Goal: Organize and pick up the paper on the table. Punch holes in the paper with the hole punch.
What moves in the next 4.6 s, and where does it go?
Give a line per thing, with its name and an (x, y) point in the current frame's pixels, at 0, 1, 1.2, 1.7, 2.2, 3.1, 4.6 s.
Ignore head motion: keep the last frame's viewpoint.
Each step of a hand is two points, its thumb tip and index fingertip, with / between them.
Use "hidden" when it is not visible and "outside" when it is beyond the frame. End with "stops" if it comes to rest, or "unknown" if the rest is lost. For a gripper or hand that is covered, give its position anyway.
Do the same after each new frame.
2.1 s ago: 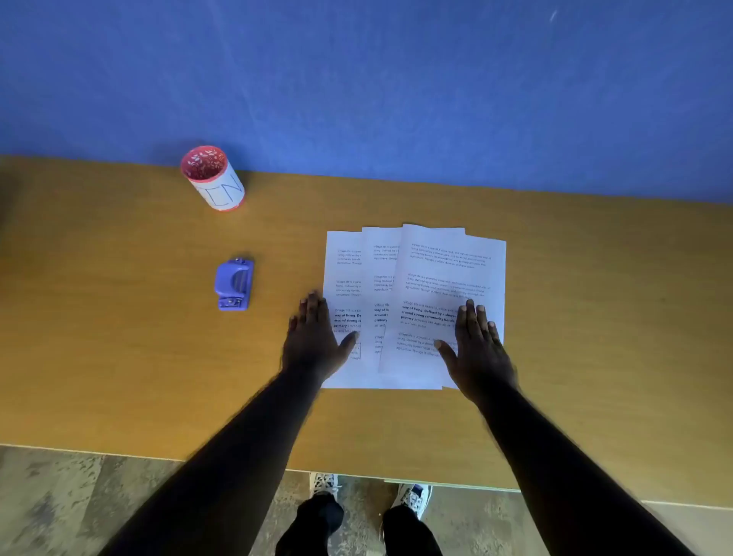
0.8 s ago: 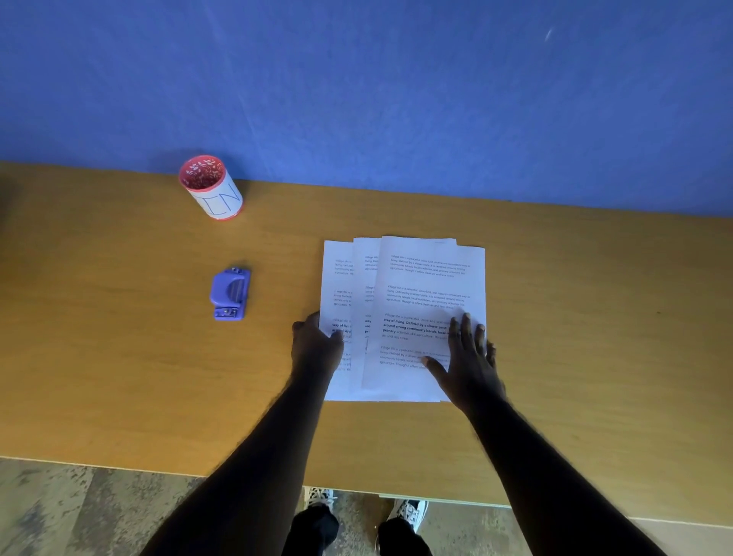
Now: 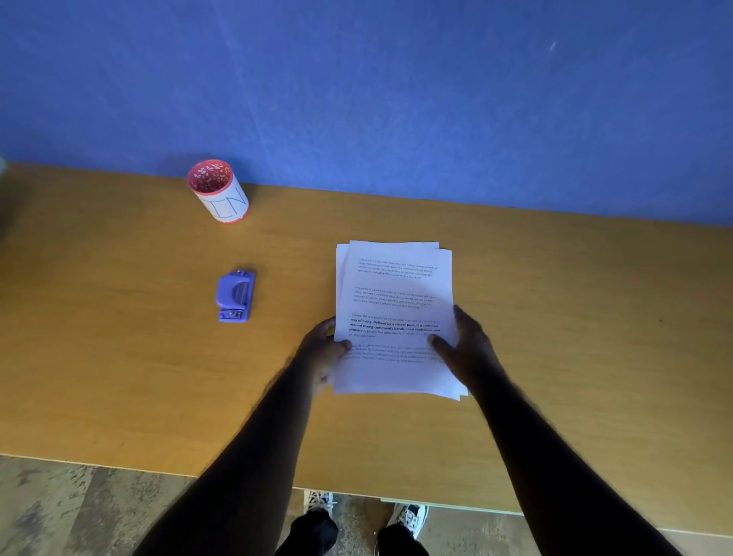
stack of printed white paper: (396, 318) (412, 254) (411, 271) (410, 271) (376, 239) (389, 265) (406, 285)
left hand: (348, 345)/(346, 321) (370, 258)/(368, 234) (380, 273)/(377, 253) (376, 273)/(375, 254) (352, 248)/(346, 234) (311, 260)/(321, 238) (346, 309)/(348, 295)
right hand: (431, 336)/(457, 306) (437, 285)/(441, 260) (434, 291)/(439, 266) (434, 290)/(440, 268) (440, 300)/(450, 290) (473, 291)/(461, 273) (438, 302)/(433, 289)

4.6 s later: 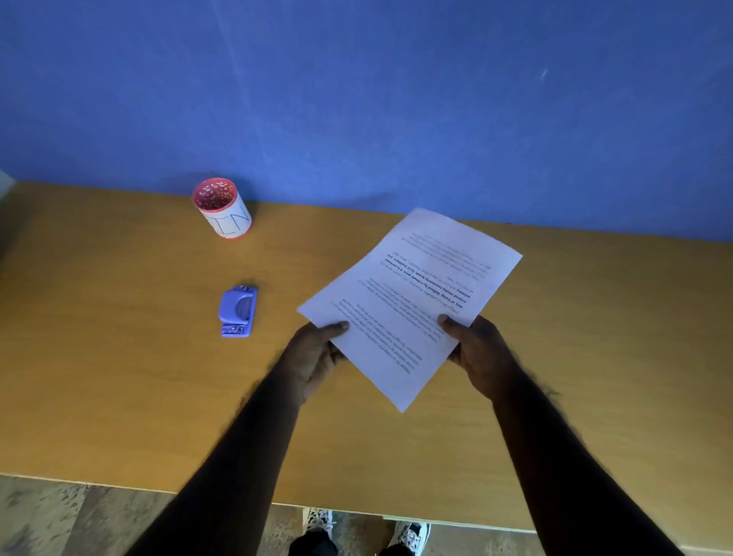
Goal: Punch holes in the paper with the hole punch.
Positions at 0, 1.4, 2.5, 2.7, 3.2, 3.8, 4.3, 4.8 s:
stack of printed white paper: (408, 300) (369, 256) (397, 314) (396, 320) (383, 276) (387, 315) (375, 321) (377, 318)
purple hole punch: (238, 311) (238, 311) (238, 311) (238, 311) (238, 311) (238, 311) (227, 305) (264, 297)
left hand: (350, 325)/(351, 311) (343, 279)/(340, 266) (319, 324)/(321, 317) (318, 325)/(313, 319) (338, 338)/(339, 327) (258, 325)/(261, 316) (231, 302)/(232, 308) (275, 301)/(277, 306)
right hand: (440, 317)/(435, 304) (445, 314)/(457, 315) (454, 337)/(461, 319) (454, 336)/(461, 322) (424, 313)/(423, 307) (418, 329)/(416, 324) (402, 335)/(404, 331) (403, 333)/(404, 331)

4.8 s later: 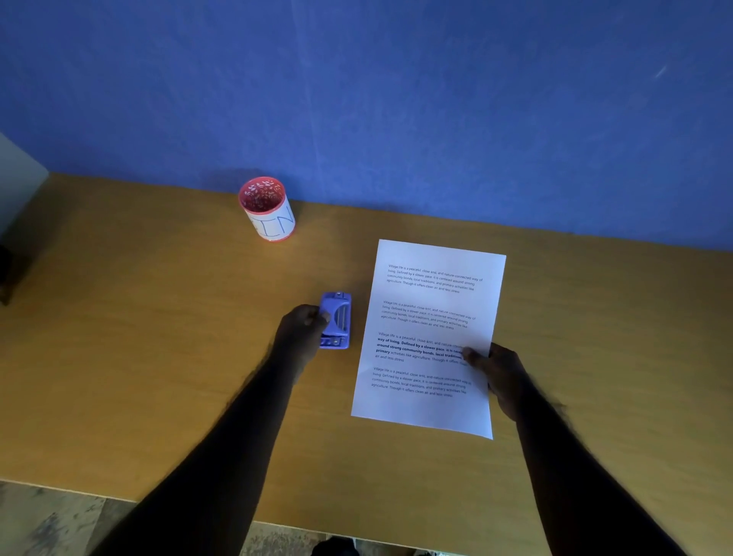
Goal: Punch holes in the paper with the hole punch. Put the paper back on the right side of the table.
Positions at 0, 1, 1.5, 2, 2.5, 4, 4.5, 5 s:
stack of printed white paper: (431, 335) (430, 337) (428, 338) (427, 338) (428, 337) (432, 338) (507, 278) (523, 301)
purple hole punch: (334, 320) (358, 326) (366, 330) (366, 330) (367, 328) (283, 324) stops
left hand: (326, 314)/(326, 318) (353, 319)/(352, 324) (366, 325)/(356, 318) (365, 331)/(361, 330) (368, 326)/(359, 316) (269, 316)/(253, 303) (430, 268)/(431, 257) (447, 301)/(455, 288)
right hand: (462, 353)/(461, 349) (461, 354)/(461, 351) (461, 354)/(458, 351) (460, 354)/(457, 350) (459, 353)/(457, 350) (463, 353)/(460, 347) (541, 306)/(536, 290) (537, 321)/(547, 308)

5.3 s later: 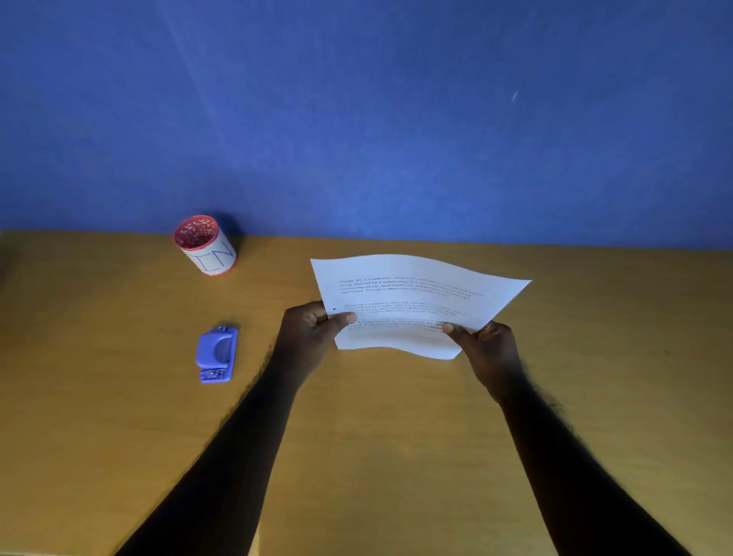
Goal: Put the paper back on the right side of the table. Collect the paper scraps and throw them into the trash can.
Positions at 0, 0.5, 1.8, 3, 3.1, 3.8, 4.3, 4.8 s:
stack of printed white paper: (405, 306) (471, 269) (537, 324) (541, 320) stops
tiny white paper scraps: (305, 358) (305, 358) (305, 358) (305, 358) (305, 358) (301, 366) (295, 377) (295, 370)
left hand: (352, 313)/(355, 300) (401, 278)/(408, 271) (494, 316)/(488, 295) (293, 379)/(296, 358) (293, 380)/(296, 362) (291, 385)/(294, 377) (294, 378)/(296, 372) (291, 382)/(294, 380)
right hand: (442, 324)/(446, 313) (512, 291)/(515, 285) (594, 348)/(586, 321) (327, 344)/(307, 320) (326, 343)/(306, 323) (323, 359)/(311, 341) (308, 376)/(311, 372) (312, 367)/(317, 366)

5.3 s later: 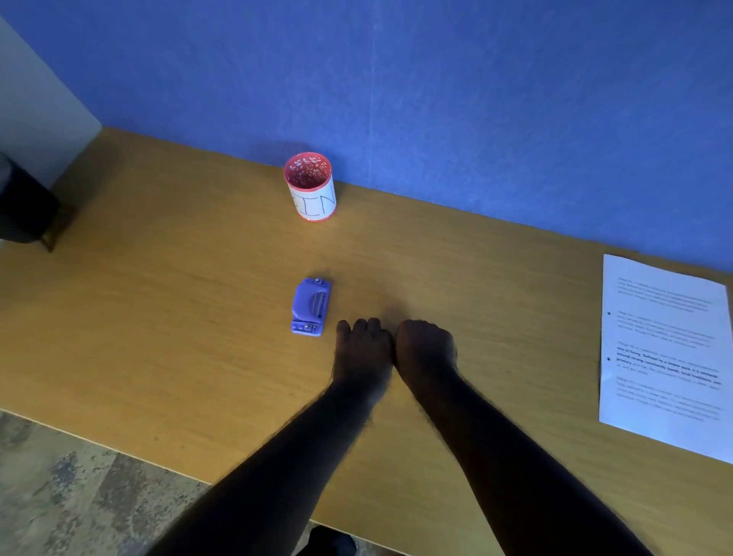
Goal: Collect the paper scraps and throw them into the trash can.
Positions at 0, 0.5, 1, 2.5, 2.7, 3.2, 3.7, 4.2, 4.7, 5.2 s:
left hand: (382, 356)/(383, 345) (379, 363)/(379, 350) (300, 204)/(297, 208) (267, 297)/(257, 268) (267, 308)/(257, 282) stops
right hand: (408, 341)/(411, 346) (406, 346)/(412, 349) (370, 225)/(372, 240) (414, 357)/(413, 346) (402, 362)/(402, 343) (399, 348)/(396, 341) (403, 343)/(405, 344) (403, 337)/(404, 340) (399, 337)/(401, 340) (425, 331)/(422, 336)

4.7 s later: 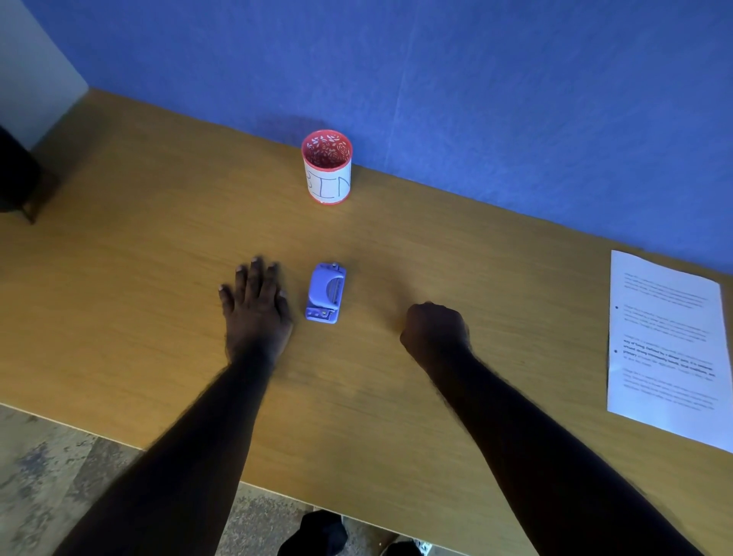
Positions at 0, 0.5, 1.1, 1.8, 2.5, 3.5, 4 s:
right hand: (416, 327)/(418, 331) (444, 322)/(442, 327) (417, 333)/(411, 329) (417, 346)/(410, 337) (414, 328)/(410, 327) (408, 338)/(414, 335) (425, 325)/(427, 328)

